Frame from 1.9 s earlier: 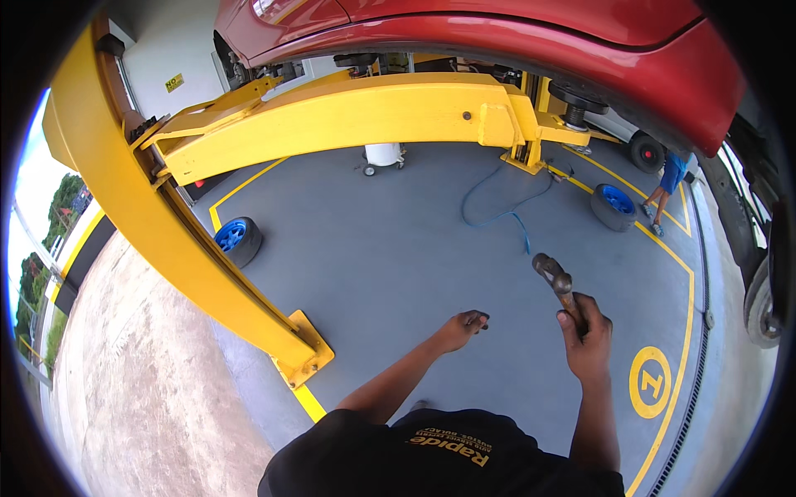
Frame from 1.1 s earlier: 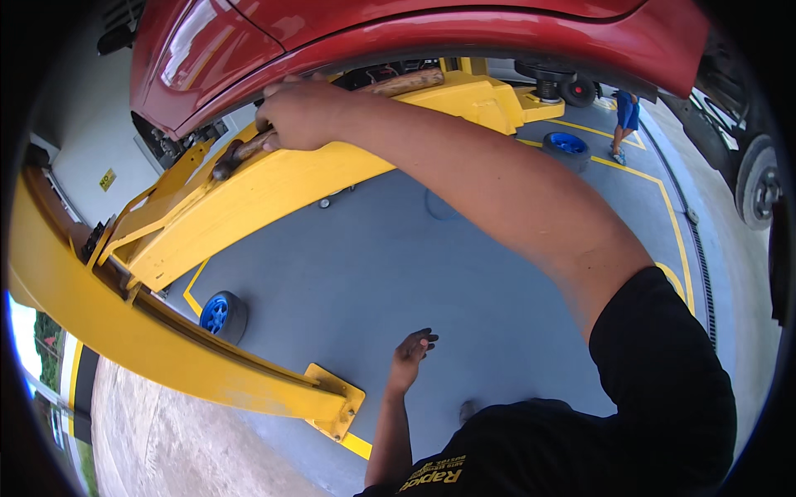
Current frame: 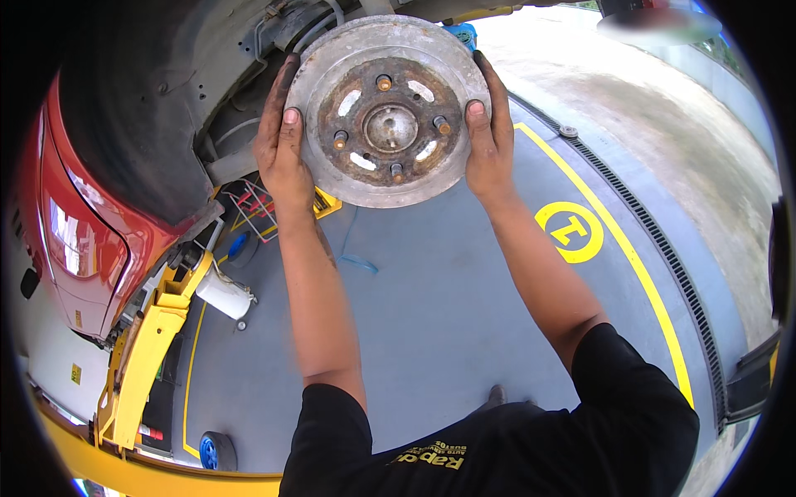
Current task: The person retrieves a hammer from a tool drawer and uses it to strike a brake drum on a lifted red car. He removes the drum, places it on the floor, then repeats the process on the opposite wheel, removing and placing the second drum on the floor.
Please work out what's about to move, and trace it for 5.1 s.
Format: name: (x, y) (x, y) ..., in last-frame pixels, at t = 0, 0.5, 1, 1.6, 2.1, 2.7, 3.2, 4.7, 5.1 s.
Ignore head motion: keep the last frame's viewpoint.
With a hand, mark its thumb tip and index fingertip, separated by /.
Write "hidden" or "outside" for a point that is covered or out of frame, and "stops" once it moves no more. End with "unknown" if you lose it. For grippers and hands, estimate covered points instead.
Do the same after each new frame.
left hand: (301, 100)/(289, 66) (289, 123)/(275, 88) (277, 138)/(263, 124) (272, 139)/(268, 121) (284, 133)/(289, 148) (278, 129)/(294, 143) (291, 95)/(274, 76) (275, 89)/(276, 73) (274, 114)/(272, 94)
right hand: (475, 97)/(477, 62) (466, 87)/(471, 51) (447, 54)/(428, 19) (455, 59)/(440, 26) (438, 31)/(452, 35) (449, 39)/(446, 44) (466, 74)/(466, 36) (476, 78)/(472, 44) (463, 70)/(451, 33)

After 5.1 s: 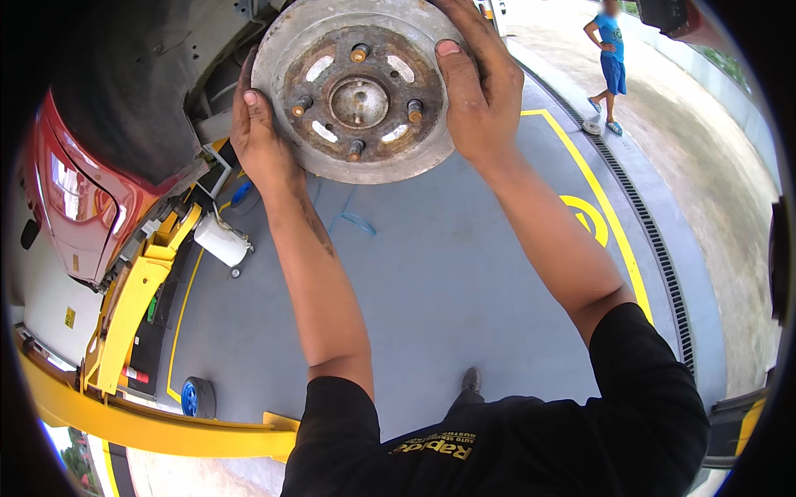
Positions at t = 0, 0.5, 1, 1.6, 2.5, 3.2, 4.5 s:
rusty metal brake drum: (356, 89) (356, 94) (351, 94) (351, 94) (371, 87) (383, 94) (383, 98)
left hand: (245, 83)/(253, 59) (267, 148)/(261, 126) (237, 58)/(251, 44) (238, 77)/(244, 62) (267, 80)/(272, 105) (263, 93)/(288, 102) (276, 105)/(287, 113)
right hand: (449, 43)/(444, 0) (397, 5)/outside (445, 75)/(465, 33) (445, 53)/(457, 16) (481, 22)/(485, 39) (496, 37)/(491, 62) (504, 45)/(494, 62)

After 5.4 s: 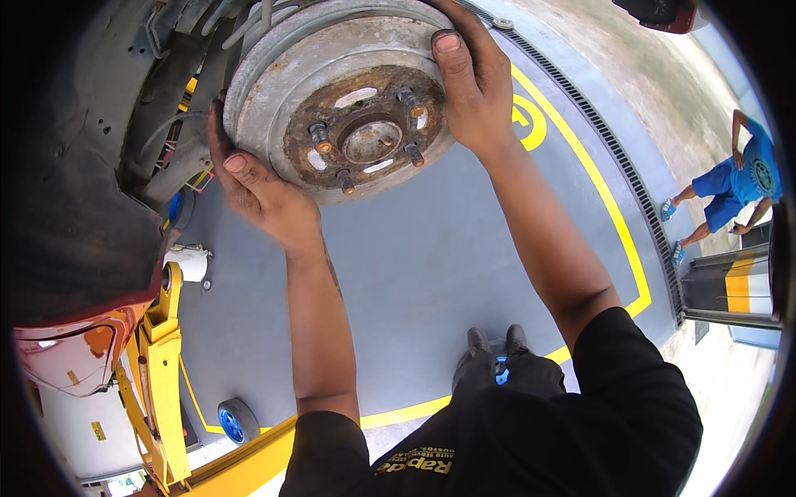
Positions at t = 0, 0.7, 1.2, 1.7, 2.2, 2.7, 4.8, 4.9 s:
rusty metal brake drum: (348, 112) (357, 112) (364, 120) (356, 117) (350, 113) (346, 91) (339, 84) (338, 82)
left hand: (226, 166)/(219, 110) (233, 73)/(211, 34) (257, 186)/(223, 140) (223, 173)/(198, 139) (229, 106)/(206, 73) (234, 98)/(205, 117) (262, 160)/(272, 141) (263, 160)/(275, 143)
right hand: (441, 31)/outside (456, 70)/(469, 15) (433, 19)/outside (452, 29)/outside (446, 48)/outside outside outside outside

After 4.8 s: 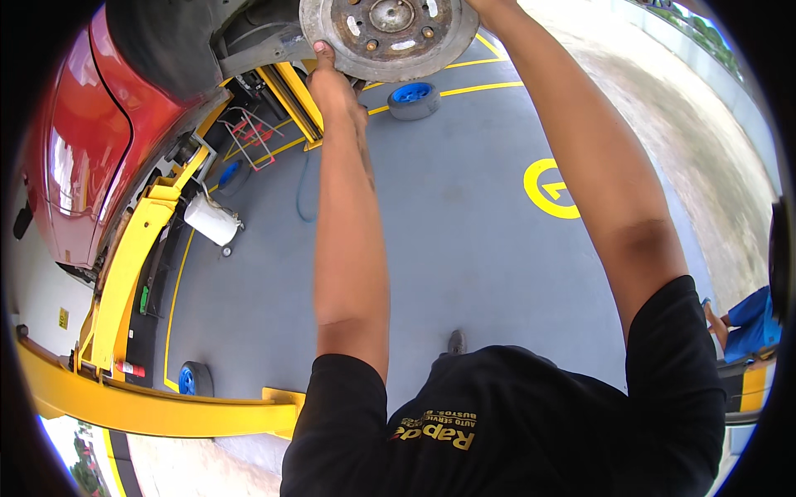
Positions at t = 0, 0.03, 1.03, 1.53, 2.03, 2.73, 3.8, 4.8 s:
left hand: (317, 41)/(330, 50) (317, 40)/(331, 50) (290, 11)/(305, 26) (284, 12)/(295, 31) outside outside outside (321, 65)/(301, 60)
right hand: outside outside outside outside outside outside (474, 6)/outside outside

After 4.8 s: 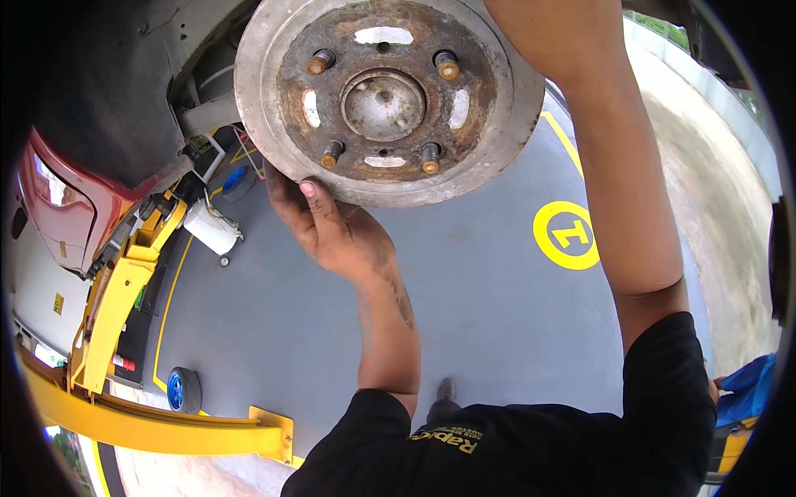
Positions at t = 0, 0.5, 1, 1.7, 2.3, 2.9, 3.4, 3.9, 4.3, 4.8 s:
rusty metal brake drum: (387, 92) (388, 80) (378, 78) (384, 90) (383, 84) (383, 87) (388, 88) (385, 86) (384, 89) (377, 95)
left hand: (280, 179)/(263, 147) outside (211, 75)/(233, 30) outside outside (237, 111)/(255, 81) outside outside outside (236, 107)/(233, 73)
right hand: outside (530, 87)/(543, 26) (524, 19)/outside (517, 100)/(540, 41) (564, 93)/(580, 49) outside (522, 110)/(552, 67) (524, 119)/(544, 72) (540, 97)/(547, 41) outside

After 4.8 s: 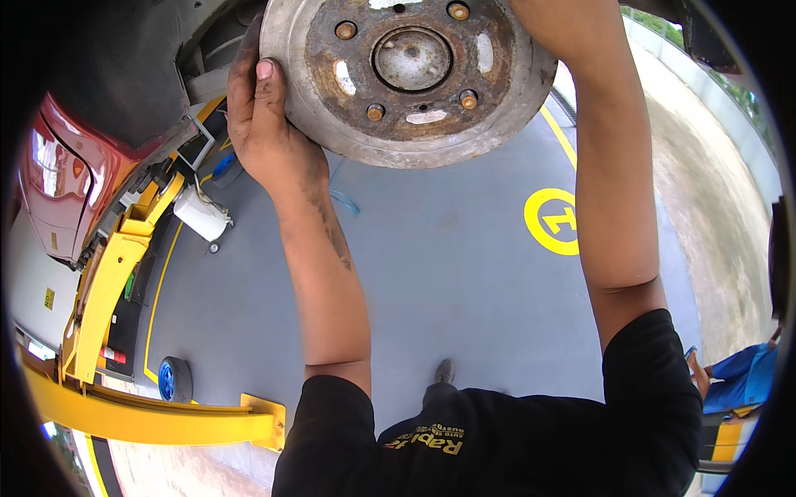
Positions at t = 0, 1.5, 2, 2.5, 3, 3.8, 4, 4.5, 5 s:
rusty metal brake drum: (410, 57) (358, 242) (515, 337) (635, 311) (661, 299) (670, 283) (661, 286) (659, 307) (657, 297)
right hand: outside (430, 242)/(401, 153) (492, 400)/(482, 380) (665, 321)/(671, 304) (689, 278)/(690, 267) (679, 268)/(680, 263) (672, 283)/(674, 278) (663, 302)/(666, 302) (656, 295)/(660, 291)

